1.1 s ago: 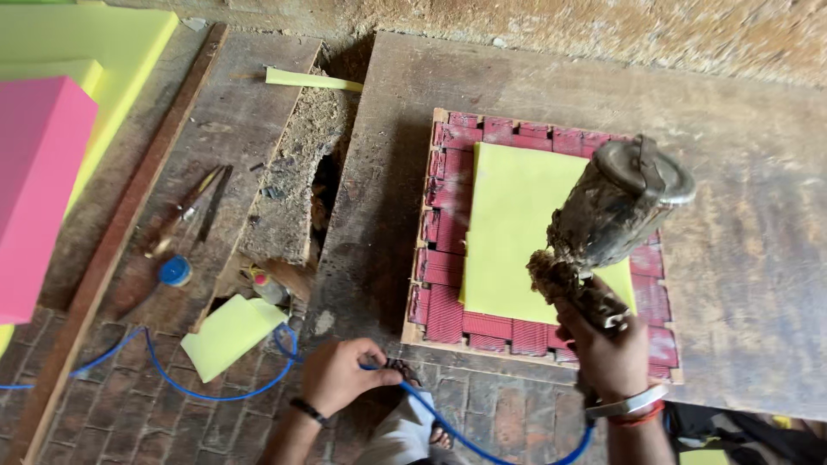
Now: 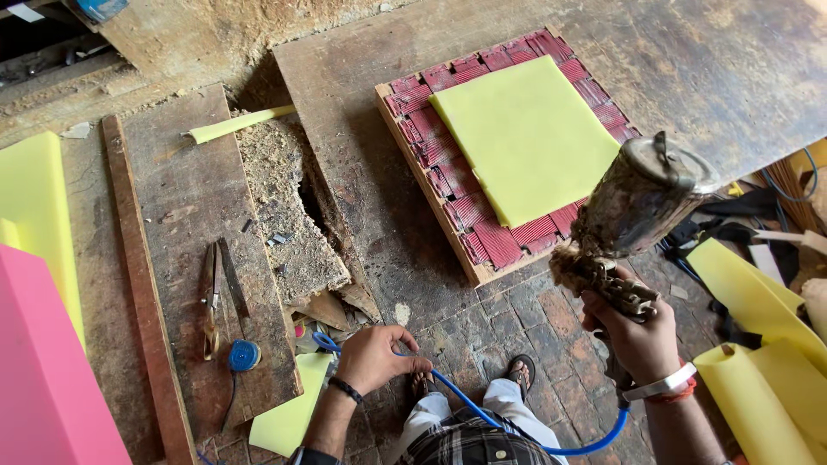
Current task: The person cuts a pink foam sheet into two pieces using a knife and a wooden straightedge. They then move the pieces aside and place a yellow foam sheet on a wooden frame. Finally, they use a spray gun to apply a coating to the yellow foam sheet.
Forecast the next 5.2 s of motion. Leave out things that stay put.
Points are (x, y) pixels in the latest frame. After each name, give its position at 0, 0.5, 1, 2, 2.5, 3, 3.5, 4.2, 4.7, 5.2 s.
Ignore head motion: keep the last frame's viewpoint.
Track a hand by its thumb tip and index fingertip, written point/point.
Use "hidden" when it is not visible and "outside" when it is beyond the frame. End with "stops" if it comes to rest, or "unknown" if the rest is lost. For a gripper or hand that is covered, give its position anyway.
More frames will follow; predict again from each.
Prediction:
metal spray gun with cup: (620, 226) (638, 281) (682, 262) (766, 225) (810, 167) (754, 39) outside (601, 42) (746, 48) (739, 173)
blue air hose: (446, 382) (463, 399) (493, 386) (577, 359) (577, 344) (553, 299) (514, 289) (461, 322) (487, 312) (521, 343)
left hand: (432, 368)/(410, 351) (450, 385)/(430, 365) (477, 371)/(455, 352) (566, 345)/(537, 332) (560, 336)/(534, 326) (522, 309)/(514, 301) (493, 306)/(484, 295) (432, 330)/(430, 320) (459, 316)/(458, 307) (492, 329)/(494, 315)
right hand: (587, 296)/(590, 270) (604, 346)/(613, 310) (646, 324)/(655, 294) (734, 285)/(746, 255) (761, 223)/(766, 205) (709, 100)/(709, 95) (643, 53)/(644, 54) (581, 115)/(585, 104) (684, 124)/(692, 115) (704, 237)/(700, 216)

